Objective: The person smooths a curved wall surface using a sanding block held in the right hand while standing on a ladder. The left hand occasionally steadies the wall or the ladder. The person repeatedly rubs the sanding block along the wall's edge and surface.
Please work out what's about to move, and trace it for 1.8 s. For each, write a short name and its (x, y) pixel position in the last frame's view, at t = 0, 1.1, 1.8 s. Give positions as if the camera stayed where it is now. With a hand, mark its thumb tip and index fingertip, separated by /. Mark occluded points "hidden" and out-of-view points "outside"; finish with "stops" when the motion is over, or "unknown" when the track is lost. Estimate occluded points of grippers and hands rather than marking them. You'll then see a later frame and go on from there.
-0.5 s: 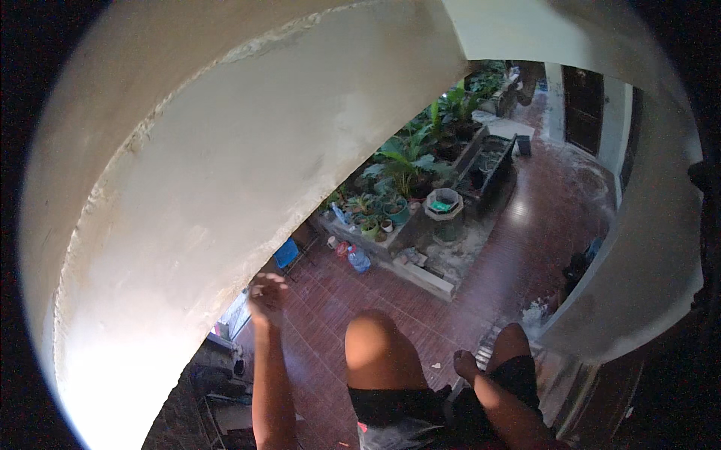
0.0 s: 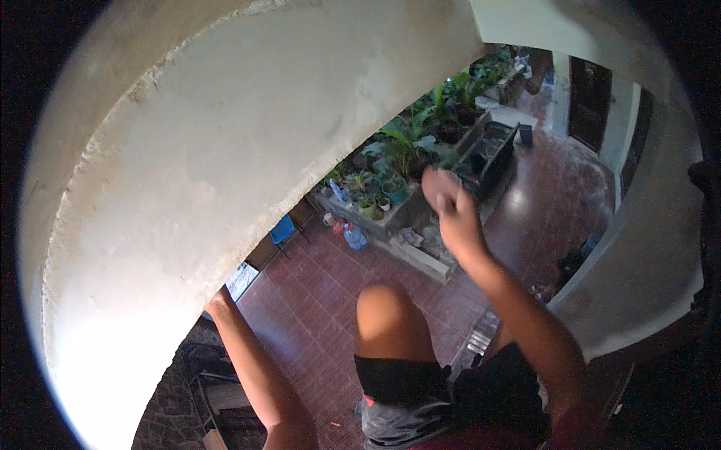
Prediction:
small gray sanding block: (449, 181) (312, 137) (305, 143)
right hand: (443, 192)/(436, 173) (324, 123)/(340, 89) (313, 135)/(335, 98)

